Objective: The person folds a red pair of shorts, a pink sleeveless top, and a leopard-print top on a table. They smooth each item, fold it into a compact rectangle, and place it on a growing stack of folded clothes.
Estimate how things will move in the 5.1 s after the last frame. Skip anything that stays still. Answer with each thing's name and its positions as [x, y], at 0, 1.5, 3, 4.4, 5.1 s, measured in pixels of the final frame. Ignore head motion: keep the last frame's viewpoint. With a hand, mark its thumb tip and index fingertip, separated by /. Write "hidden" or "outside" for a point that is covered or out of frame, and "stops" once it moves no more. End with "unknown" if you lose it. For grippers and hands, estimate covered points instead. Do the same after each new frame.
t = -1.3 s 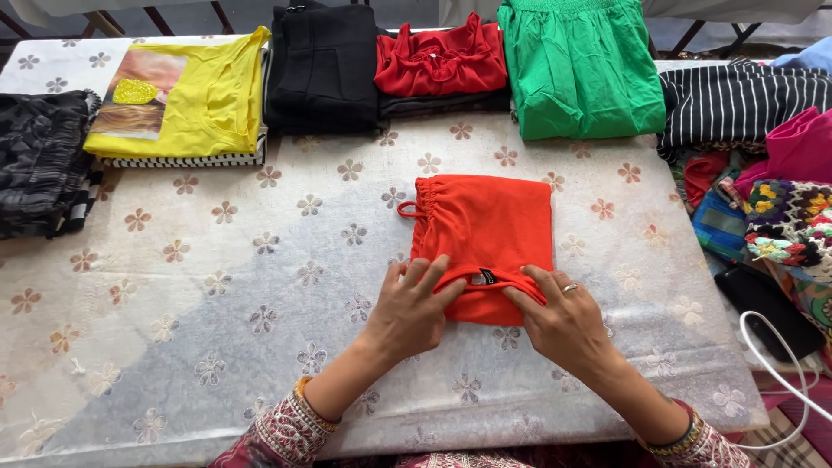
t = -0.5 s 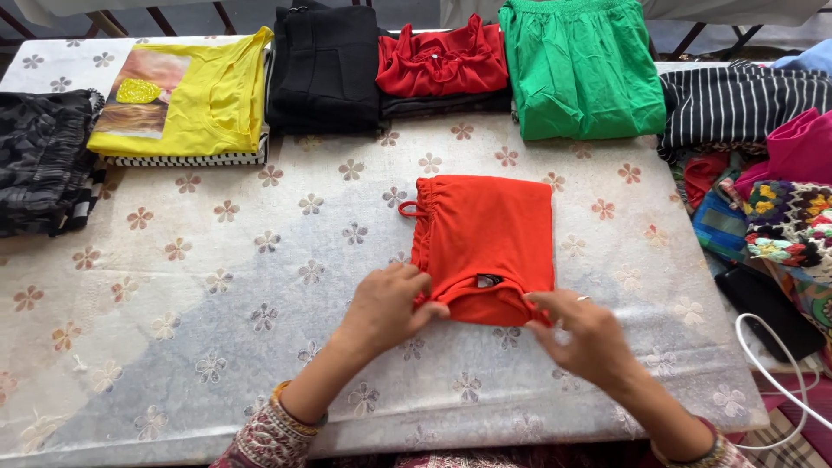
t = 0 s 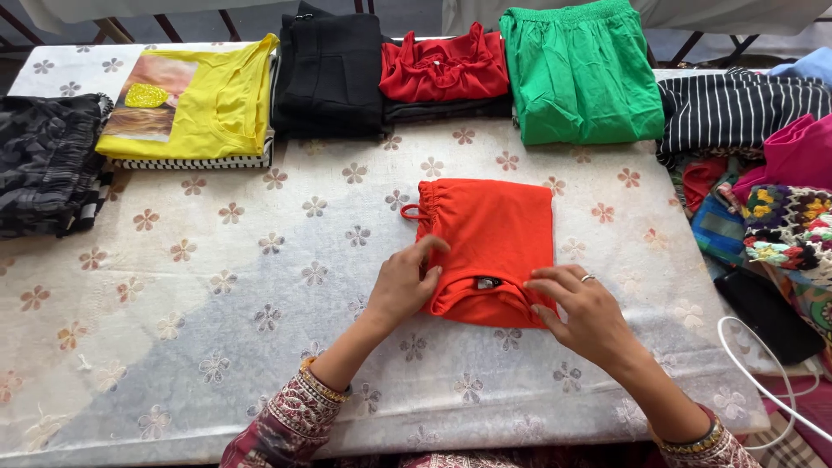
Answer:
orange-red folded garment: [486, 252] [489, 244] [487, 246] [456, 49] [456, 49]
multicolored crochet garment: [790, 231] [790, 231] [790, 231] [790, 231] outside
left hand: [439, 268]/[439, 251] [450, 250]/[439, 229] [453, 274]/[465, 215] [400, 115]/[402, 81] [371, 263]/[377, 222]
right hand: [536, 306]/[530, 286] [524, 247]/[536, 207] [509, 290]/[522, 211] [561, 103]/[557, 76] outside

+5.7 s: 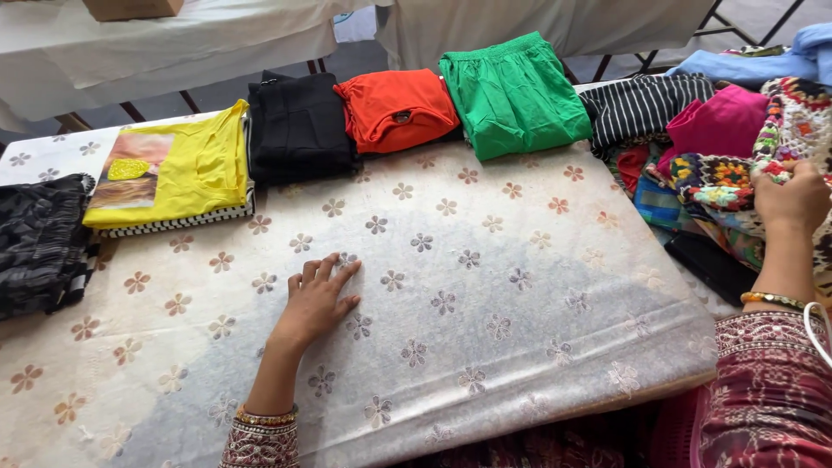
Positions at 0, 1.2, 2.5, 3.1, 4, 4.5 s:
pink top: [718, 126] [653, 93] [413, 271] [457, 183] [640, 216] [494, 288]
multicolored crochet garment: [764, 166] [686, 212] stops
left hand: [358, 298]/[357, 263] [369, 289]/[367, 254] [376, 202]/[349, 180] [401, 90]/[401, 84] [488, 256]/[484, 249] [406, 378]/[405, 375]
right hand: [758, 177]/[783, 174] [582, 102]/[569, 106] [470, 241]/[454, 215] [582, 156]/[578, 127] outside [420, 130]/[424, 129]

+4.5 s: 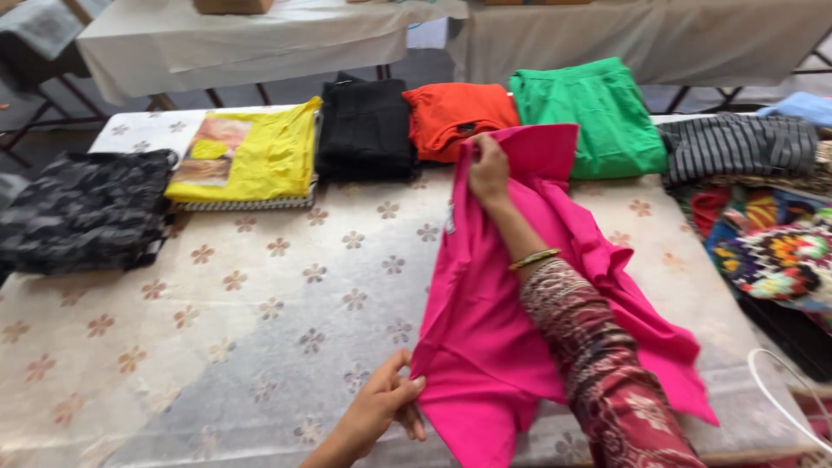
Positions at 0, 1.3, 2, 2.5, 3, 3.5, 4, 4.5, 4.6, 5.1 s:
pink top: [520, 306] [451, 289] [464, 278] [463, 272] [463, 271] [458, 265] [453, 259] [447, 232] [446, 238] [465, 247]
left hand: [422, 378]/[422, 376] [352, 298]/[333, 304] [387, 241]/[378, 205] [391, 233]/[375, 204] [375, 228]/[352, 203] [378, 331]/[380, 316] [364, 314]/[355, 308] [333, 286]/[326, 229] [330, 299]/[329, 234] [336, 320]/[349, 259]
right hand: [466, 143]/[470, 142] [536, 221]/[532, 197] [553, 207]/[548, 199] [578, 178]/[570, 164] [557, 191]/[560, 173] [538, 394]/[509, 345] [572, 323]/[565, 322] [566, 292]/[562, 229] [566, 314]/[553, 243] [608, 282]/[595, 260]

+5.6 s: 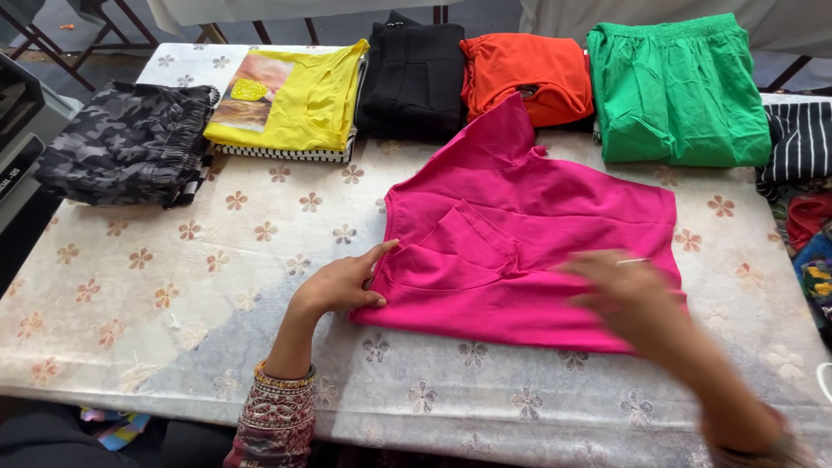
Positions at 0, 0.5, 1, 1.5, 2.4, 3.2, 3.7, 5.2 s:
left hand: [381, 306]/[394, 237] [385, 295]/[390, 232] [437, 297]/[435, 285] [413, 269]/[413, 224] [442, 286]/[452, 276] [449, 277]/[449, 248] [500, 277]/[510, 235] [477, 258]/[473, 219]
right hand: [571, 301]/[567, 267] [451, 277]/[439, 231] [482, 240]/[484, 197] [506, 276]/[472, 265] [527, 273]/[516, 273] [485, 330]/[467, 278] [490, 321]/[480, 282] [553, 327]/[538, 263]

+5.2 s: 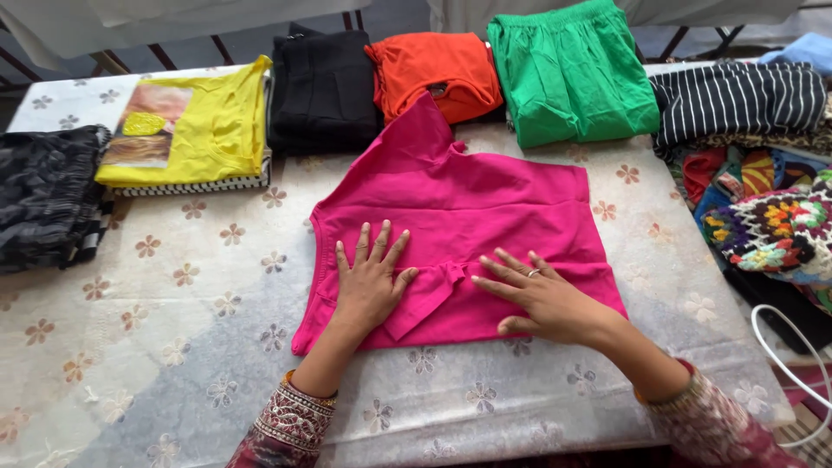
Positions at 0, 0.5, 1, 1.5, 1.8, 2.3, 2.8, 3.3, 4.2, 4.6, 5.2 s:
pink top: [455, 247] [470, 240] [456, 255] [460, 245] [457, 243] [464, 270] [464, 272] [457, 273] [453, 257] stops
left hand: [416, 267]/[406, 229] [383, 241]/[368, 202] [393, 167]/[374, 147] [357, 156]/[355, 154] [345, 152]/[348, 153] [344, 243]/[351, 241] [339, 218]/[317, 198] [331, 231]/[304, 198] [370, 242]/[376, 223] [384, 252]/[370, 217] [367, 282]/[395, 280]
right hand: [495, 323]/[472, 264] [398, 339]/[375, 295] [455, 228]/[450, 227] [557, 177]/[561, 170] [548, 183]/[552, 164] [598, 247]/[585, 244] [583, 205]/[577, 193] [587, 195]/[593, 187] [506, 216]/[499, 201] [450, 287]/[433, 263] [431, 247]/[418, 203]

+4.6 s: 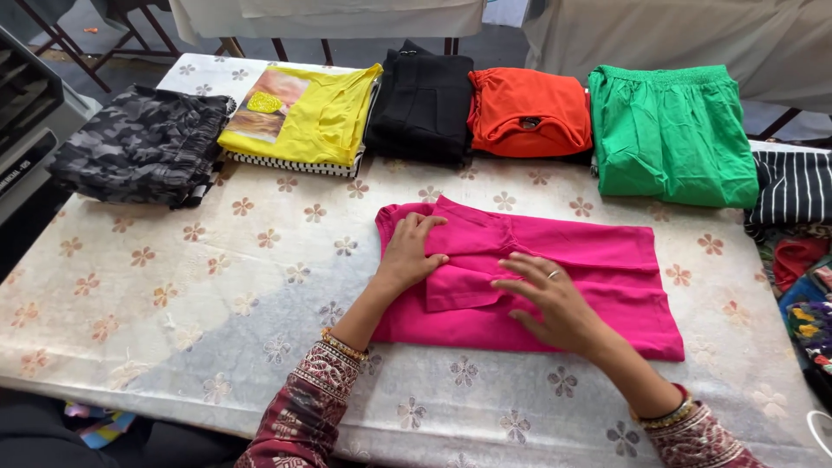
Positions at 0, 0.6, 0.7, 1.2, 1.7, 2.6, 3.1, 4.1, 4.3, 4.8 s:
left hand: [448, 259]/[443, 223] [427, 283]/[455, 287] [427, 273]/[448, 276] [392, 213]/[401, 209] [425, 240]/[444, 238] [477, 269]/[486, 236] [478, 294]/[484, 248] [415, 291]/[401, 279] [406, 283]/[413, 272] [422, 259]/[440, 240]
right hand: [507, 308]/[497, 281] [497, 265]/[498, 219] [505, 278]/[486, 233] [488, 285]/[484, 270] [493, 284]/[483, 276] [473, 299]/[470, 258] [513, 298]/[508, 253] [599, 302]/[609, 286] [620, 311]/[624, 293] [619, 308]/[622, 283]

